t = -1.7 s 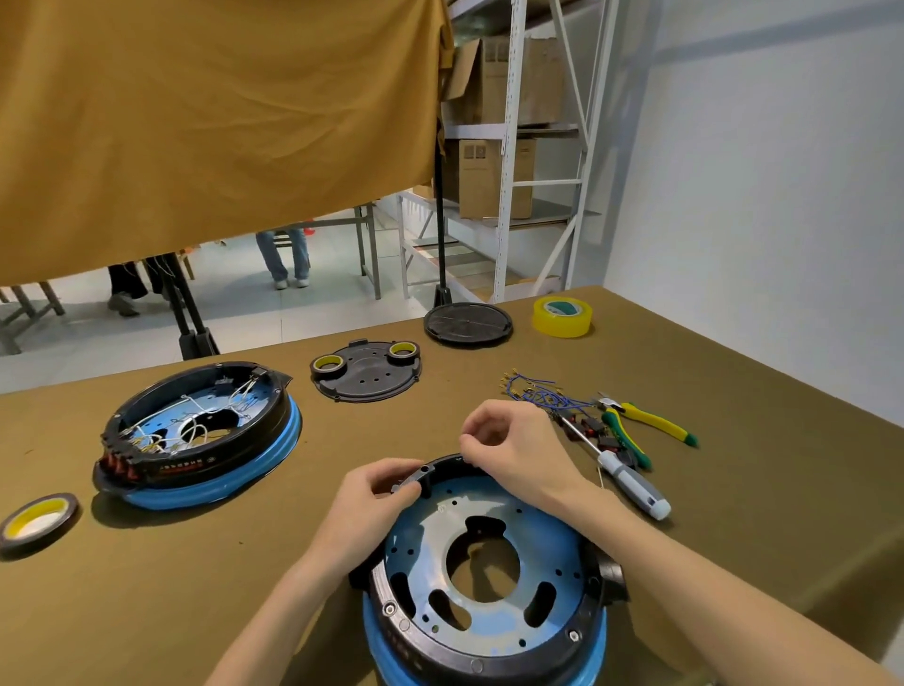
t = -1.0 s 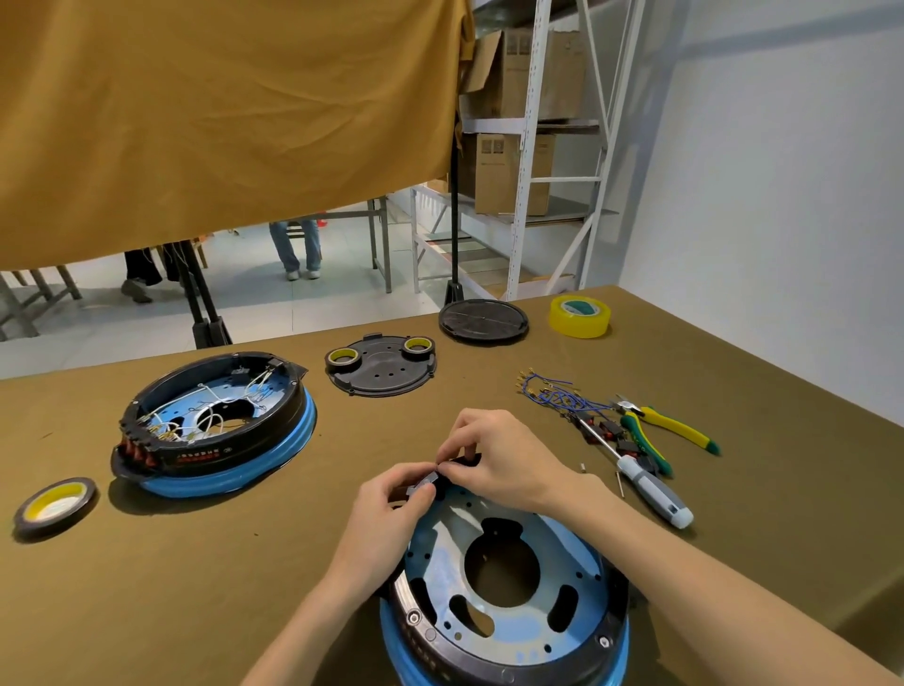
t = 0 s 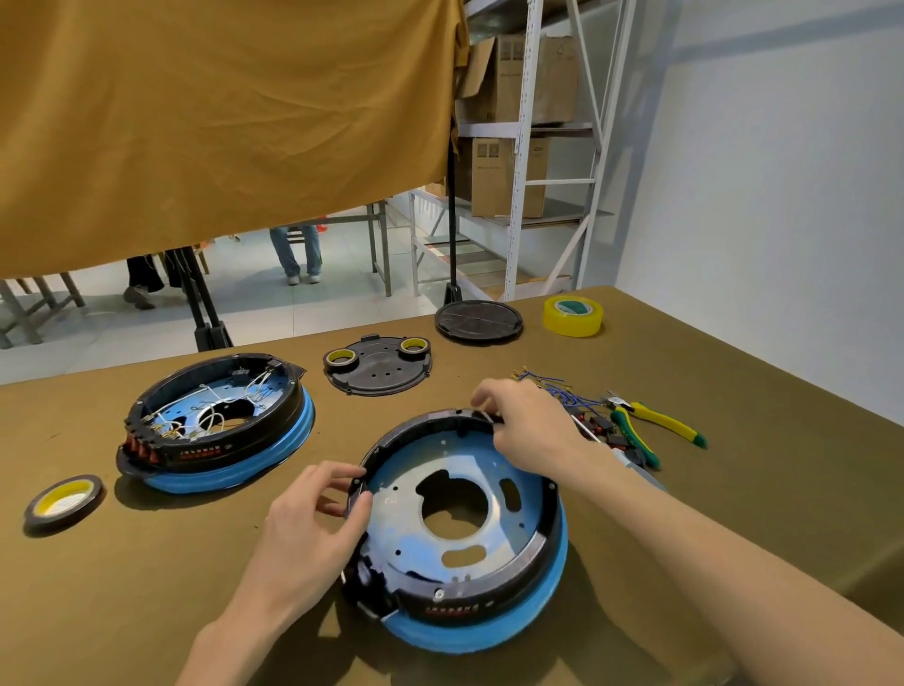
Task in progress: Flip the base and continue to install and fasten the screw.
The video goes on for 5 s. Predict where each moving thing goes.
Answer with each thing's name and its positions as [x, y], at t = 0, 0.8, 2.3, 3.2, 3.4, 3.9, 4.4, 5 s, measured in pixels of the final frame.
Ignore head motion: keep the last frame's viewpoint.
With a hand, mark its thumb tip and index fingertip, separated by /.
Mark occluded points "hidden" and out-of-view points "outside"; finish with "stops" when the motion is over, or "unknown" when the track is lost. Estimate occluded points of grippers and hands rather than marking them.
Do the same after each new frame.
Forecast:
round blue and black base without wiring: [456, 526] [457, 490] [451, 405] [489, 477] [502, 486] [513, 499] stops
small silver screw: hidden hidden hidden hidden hidden [409, 462] [414, 482] [414, 491]
left hand: [367, 495]/[368, 473] [425, 545]/[411, 519] [463, 463]/[422, 387] [407, 438]/[413, 467] [420, 446]/[418, 500] [410, 465]/[403, 524] [410, 474]/[410, 530] [407, 476]/[409, 529]
right hand: [504, 428]/[475, 404] [440, 517]/[449, 502] [575, 401]/[569, 398] [578, 383]/[575, 386] [515, 396]/[510, 400] [415, 445]/[411, 449] [417, 466]/[413, 471] [416, 478]/[415, 479]

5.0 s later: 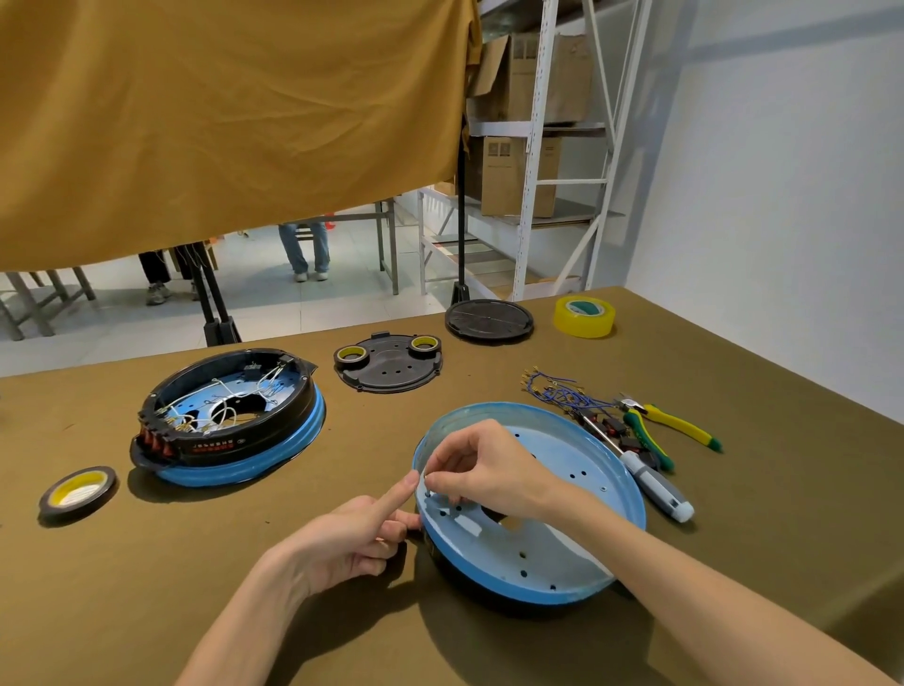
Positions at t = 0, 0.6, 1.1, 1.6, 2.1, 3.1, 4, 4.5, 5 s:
left hand: [421, 474]/[421, 528] [424, 475]/[425, 529] [426, 475]/[426, 532] [426, 478]/[426, 539] [426, 479]/[424, 529] [424, 478]/[422, 528] [425, 480]/[427, 529] [437, 478]/[433, 532] [437, 481]/[441, 522]
right hand: [430, 476]/[429, 477] [427, 479]/[428, 483] [426, 479]/[427, 485] [421, 493]/[428, 481] [419, 487]/[431, 485] [426, 481]/[434, 485] [433, 490]/[430, 490] [436, 495]/[431, 497] [438, 488]/[436, 492]

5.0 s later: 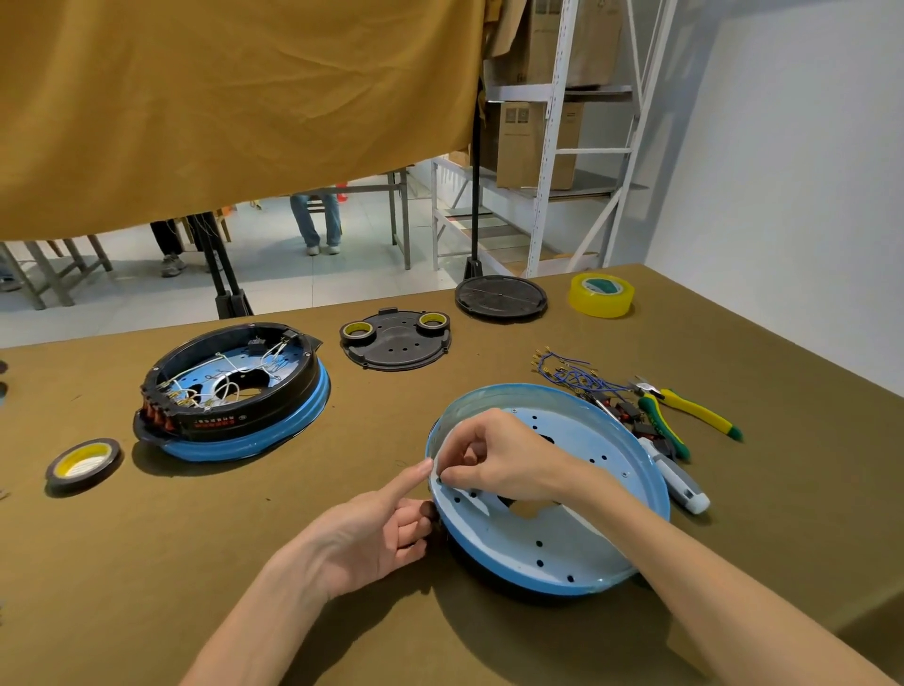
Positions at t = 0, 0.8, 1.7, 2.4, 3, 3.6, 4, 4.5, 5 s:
round blue and black base without wiring: [547, 491] [553, 493] [546, 485] [519, 475] [526, 477] stops
gray-handled screwdriver: [658, 458] [658, 458] hidden [645, 445] [538, 353] [494, 365] [486, 373] [478, 371] [449, 365]
small silver screw: [438, 478] [446, 480] [428, 460] stops
left hand: [439, 466]/[443, 505] [443, 469]/[454, 519] [442, 455]/[436, 478] [425, 453]/[421, 489] [421, 454]/[432, 494] stops
right hand: [440, 473]/[439, 476] [448, 480]/[445, 479] [530, 386]/[520, 388] [646, 439]/[655, 446] [541, 354]/[552, 350] [501, 333]/[514, 334] [489, 341]/[504, 338] [479, 338]/[494, 328] [440, 346]/[455, 301]

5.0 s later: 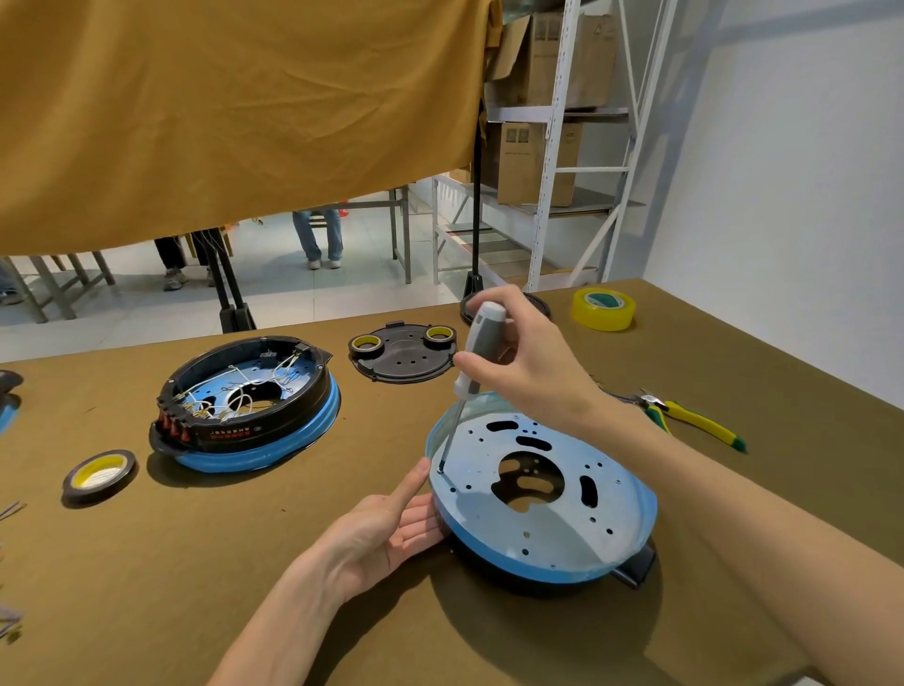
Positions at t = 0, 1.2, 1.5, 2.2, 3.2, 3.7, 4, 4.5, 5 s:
gray-handled screwdriver: [470, 376] [453, 388] [455, 391] [462, 396] [462, 399] [456, 397] [457, 401] [451, 397] [461, 396]
small silver screw: [441, 472] [444, 479] [446, 483] stops
left hand: [442, 466]/[445, 502] [446, 471]/[446, 505] [450, 475]/[449, 509] stops
right hand: [456, 358]/[470, 315] [431, 361]/[447, 355] [447, 379]/[439, 357] [431, 358]/[439, 335] [437, 371]/[435, 325] [413, 366]/[429, 331] [423, 370]/[426, 332] [418, 362]/[436, 339] [420, 357]/[444, 338]

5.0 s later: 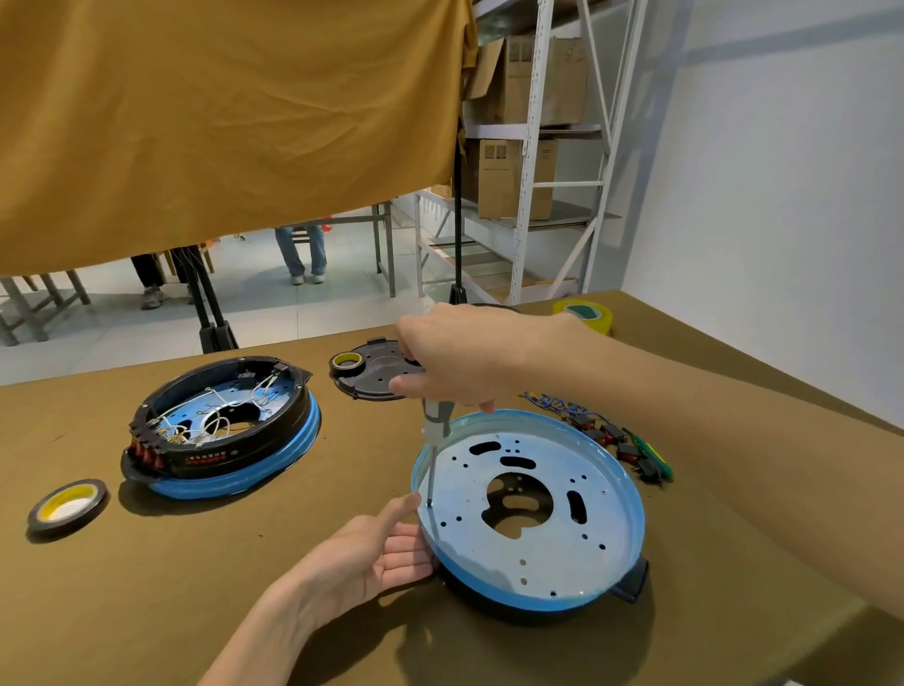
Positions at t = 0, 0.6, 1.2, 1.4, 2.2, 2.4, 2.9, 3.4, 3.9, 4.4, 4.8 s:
gray-handled screwdriver: [436, 414] [428, 417] [434, 417] [435, 421] [439, 418] [446, 419] [444, 425] [445, 433] [440, 431] [448, 428] [446, 437]
right hand: [395, 377]/[419, 357] [384, 382]/[407, 355] [390, 391]/[401, 347] [406, 392]/[394, 345] [423, 414]/[434, 396] [425, 409]/[442, 394] [432, 418]/[436, 398] [423, 417]/[443, 402] [421, 410]/[446, 397] stops

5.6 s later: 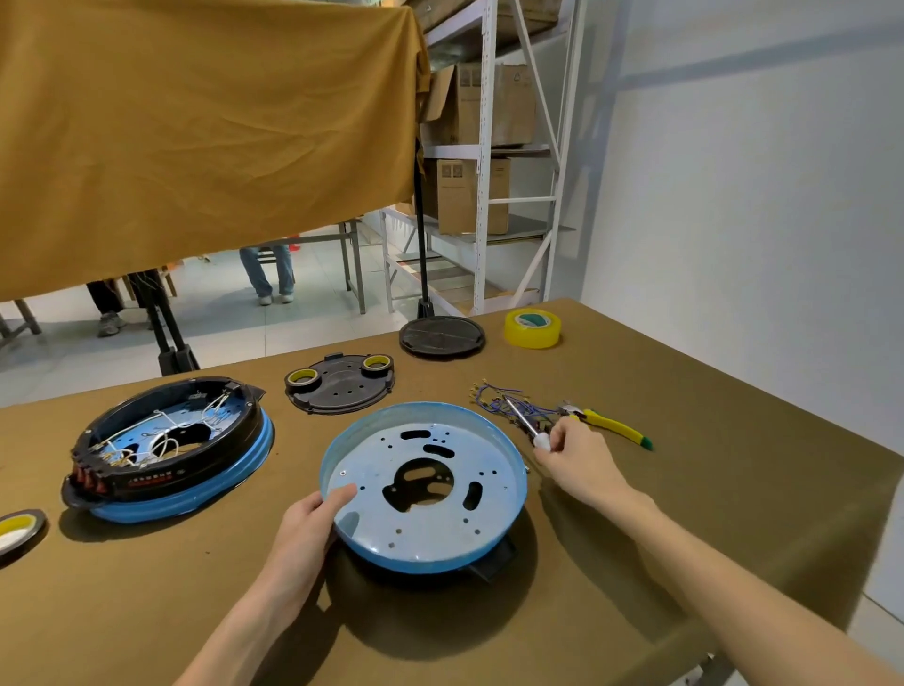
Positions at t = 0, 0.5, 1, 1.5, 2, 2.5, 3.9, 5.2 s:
round blue and black base without wiring: [424, 489] [422, 492] [425, 484] [415, 470] [428, 530] [427, 547] [429, 544] [434, 510]
gray-handled screwdriver: [541, 440] [525, 455] [525, 455] [525, 455] [525, 455] [525, 455] [525, 455] hidden
left hand: [356, 488]/[358, 491] [400, 507]/[397, 498] [437, 562]/[421, 542] [331, 394]/[362, 436] [324, 480]/[332, 522] [323, 495]/[342, 481] [323, 502]/[338, 488] [375, 557]/[376, 534]
right hand: [537, 447]/[555, 451] [518, 457]/[521, 449] [515, 407]/[510, 414] [469, 358]/[463, 365] [447, 424]/[446, 432] [384, 432]/[381, 439] [338, 481]/[335, 477] [421, 450]/[425, 428]

